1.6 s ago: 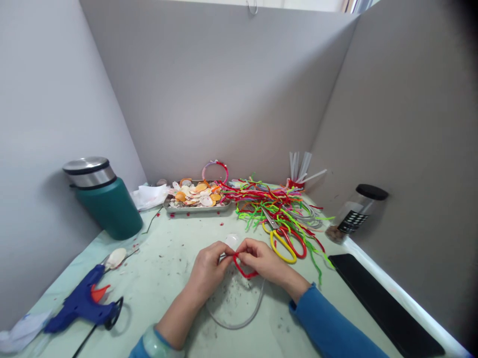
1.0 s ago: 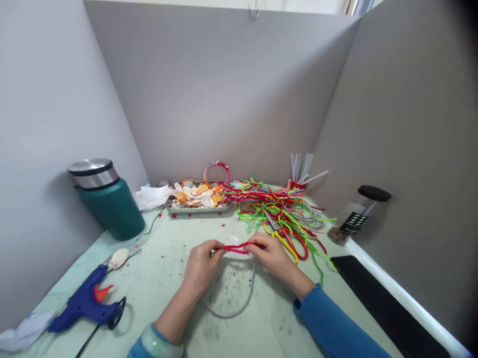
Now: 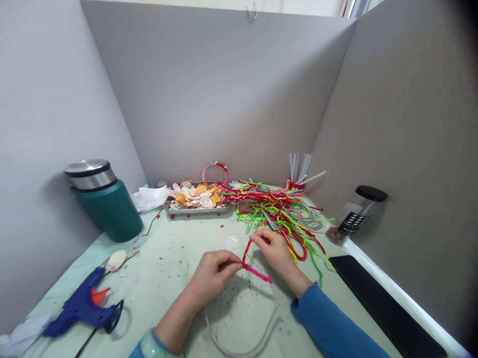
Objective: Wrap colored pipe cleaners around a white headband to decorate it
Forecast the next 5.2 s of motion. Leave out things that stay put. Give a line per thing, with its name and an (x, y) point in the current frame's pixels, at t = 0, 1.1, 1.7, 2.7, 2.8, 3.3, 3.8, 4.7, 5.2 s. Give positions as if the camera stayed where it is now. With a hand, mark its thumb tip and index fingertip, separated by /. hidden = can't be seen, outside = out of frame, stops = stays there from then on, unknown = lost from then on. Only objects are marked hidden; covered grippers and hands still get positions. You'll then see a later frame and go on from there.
white headband: (240, 354) (228, 311) (213, 290) (217, 292) (217, 292) (226, 305) (231, 334) (234, 335) (240, 352)
red pipe cleaner: (246, 250) (228, 253) (219, 253) (231, 248) (231, 248) (234, 250) (241, 256) (234, 259) (240, 261)
left hand: (241, 264)/(244, 269) (222, 240)/(220, 245) (208, 232)/(207, 240) (220, 240)/(216, 250) (221, 241)/(216, 251) (225, 246)/(220, 255) (233, 258)/(229, 267) (232, 255)/(229, 265) (238, 269)/(242, 276)
right hand: (253, 235)/(255, 244) (238, 258)/(236, 259) (237, 261)/(230, 262) (245, 247)/(243, 251) (246, 246)/(243, 249) (247, 245)/(243, 245) (250, 249)/(250, 252) (238, 264)/(236, 265) (241, 252)/(240, 257)

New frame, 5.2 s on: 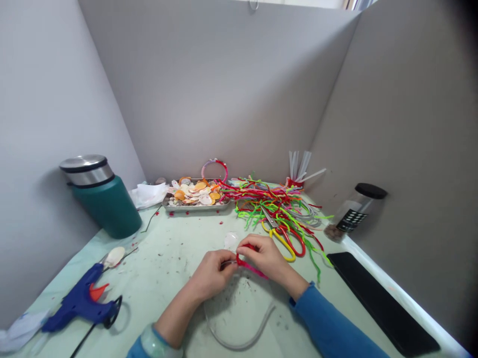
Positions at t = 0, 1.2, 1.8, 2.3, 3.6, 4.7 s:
white headband: (238, 347) (238, 328) (226, 307) (227, 301) (232, 334) (238, 346)
red pipe cleaner: (239, 258) (240, 254) (228, 253) (224, 257) (235, 267) (239, 252)
left hand: (237, 265)/(241, 272) (237, 255)/(240, 257) (222, 238)/(220, 246) (222, 238)/(220, 245) (229, 256)/(233, 265) (237, 264)/(240, 267)
right hand: (239, 249)/(238, 254) (242, 250)/(242, 250) (239, 256)/(235, 256) (235, 262)/(229, 263) (242, 259)/(241, 262) (245, 244)/(246, 250)

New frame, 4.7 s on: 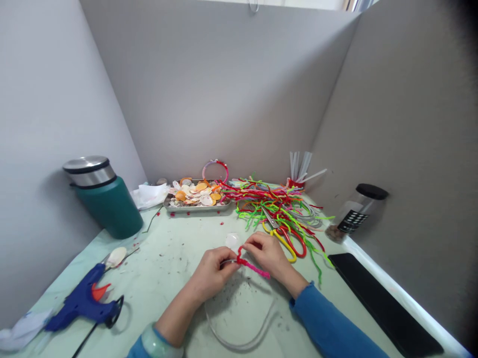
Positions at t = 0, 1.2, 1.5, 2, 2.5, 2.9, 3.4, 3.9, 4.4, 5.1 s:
white headband: (239, 346) (234, 325) (238, 327) (238, 334) (238, 329) (238, 327) (238, 328) (231, 308) (238, 335) (232, 304)
red pipe cleaner: (240, 253) (236, 256) (236, 263) (246, 287) (241, 277) (254, 274) (255, 270) (229, 238) (236, 236) (236, 228)
left hand: (238, 264)/(241, 267) (231, 254)/(234, 254) (231, 252)/(235, 257) (231, 252)/(231, 264) (228, 260)/(233, 260) (230, 257)/(236, 258) (233, 251)/(237, 260) (221, 244)/(223, 252) (233, 254)/(232, 265) (221, 242)/(218, 256)
right hand: (246, 245)/(247, 250) (236, 255)/(234, 256) (240, 253)/(238, 257) (238, 255)/(235, 258) (238, 255)/(236, 259) (240, 254)/(236, 259) (241, 250)/(236, 254) (238, 256)/(239, 253) (250, 235)/(246, 239) (258, 227)/(264, 216)

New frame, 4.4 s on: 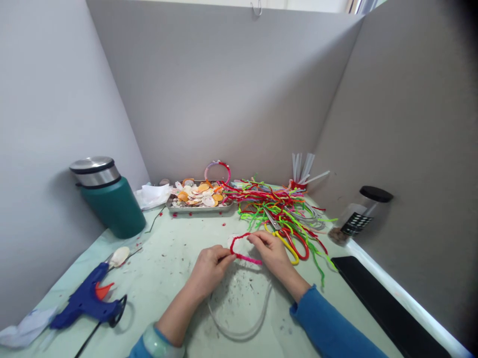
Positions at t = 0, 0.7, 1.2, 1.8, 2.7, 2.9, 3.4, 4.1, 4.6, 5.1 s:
white headband: (239, 337) (233, 306) (236, 331) (235, 332) (233, 332) (233, 333) (233, 334) (234, 338) stops
red pipe cleaner: (238, 238) (238, 229) (243, 233) (236, 227) (241, 287) (240, 286) (246, 281) (249, 276) (247, 266) (238, 258)
left hand: (235, 255)/(234, 267) (223, 244)/(220, 258) (237, 251)/(232, 265) (237, 249)/(228, 263) (232, 257)/(231, 263) (232, 258)/(230, 264) (232, 258)/(231, 264) (233, 260)/(231, 266) (235, 260)/(234, 264) (239, 254)/(236, 260)
right hand: (251, 236)/(248, 241) (260, 229)/(265, 217) (238, 258)/(236, 255) (236, 257)/(236, 256) (240, 260)/(237, 257) (241, 262)/(235, 261) (241, 263)/(238, 262) (241, 262)/(241, 265) (240, 262)/(240, 264) (240, 260)/(236, 261)

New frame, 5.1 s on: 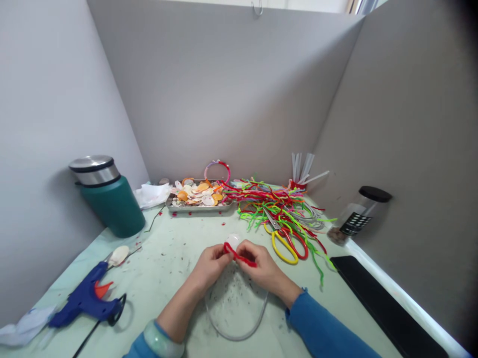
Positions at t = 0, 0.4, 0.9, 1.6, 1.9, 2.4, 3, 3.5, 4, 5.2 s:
white headband: (235, 338) (235, 338) (235, 324) (227, 301) (226, 297) (225, 296) (224, 292) stops
red pipe cleaner: (238, 257) (227, 258) (217, 244) (205, 235) (204, 235) (206, 235) (200, 228) stops
scissors with yellow and red handles: (282, 236) (282, 236) (278, 233) (289, 237) (289, 236) (253, 246) stops
left hand: (239, 253)/(235, 259) (237, 252)/(231, 259) (229, 246)/(222, 252) (216, 239)/(210, 246) (215, 238)/(209, 246) stops
right hand: (239, 259)/(236, 260) (237, 258)/(236, 260) (278, 229)/(279, 230) (283, 231)/(284, 227) (283, 230)/(282, 218) (261, 254)/(251, 240) (260, 253)/(250, 240) stops

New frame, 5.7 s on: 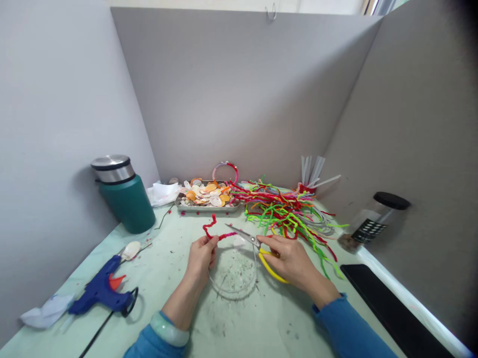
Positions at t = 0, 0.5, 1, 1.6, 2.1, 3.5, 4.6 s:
white headband: (232, 293) (238, 313) (241, 330) (242, 331) (241, 335) (243, 335) (241, 329)
red pipe cleaner: (208, 226) (221, 241) (248, 234) (244, 241) (248, 246) (243, 243) (243, 241)
scissors with yellow and red handles: (261, 247) (272, 240) (277, 242) stops
left hand: (221, 236)/(216, 245) (234, 241)/(230, 248) (242, 251)/(236, 260) (241, 252)/(234, 262) (243, 256)/(237, 264) (244, 254)/(235, 263) (242, 250)/(234, 260)
right hand: (266, 252)/(258, 237) (273, 237)/(270, 238) (247, 257)/(246, 263) (247, 255)/(246, 257) (248, 257)/(249, 262) (272, 231)/(267, 225) (246, 257)/(244, 259)

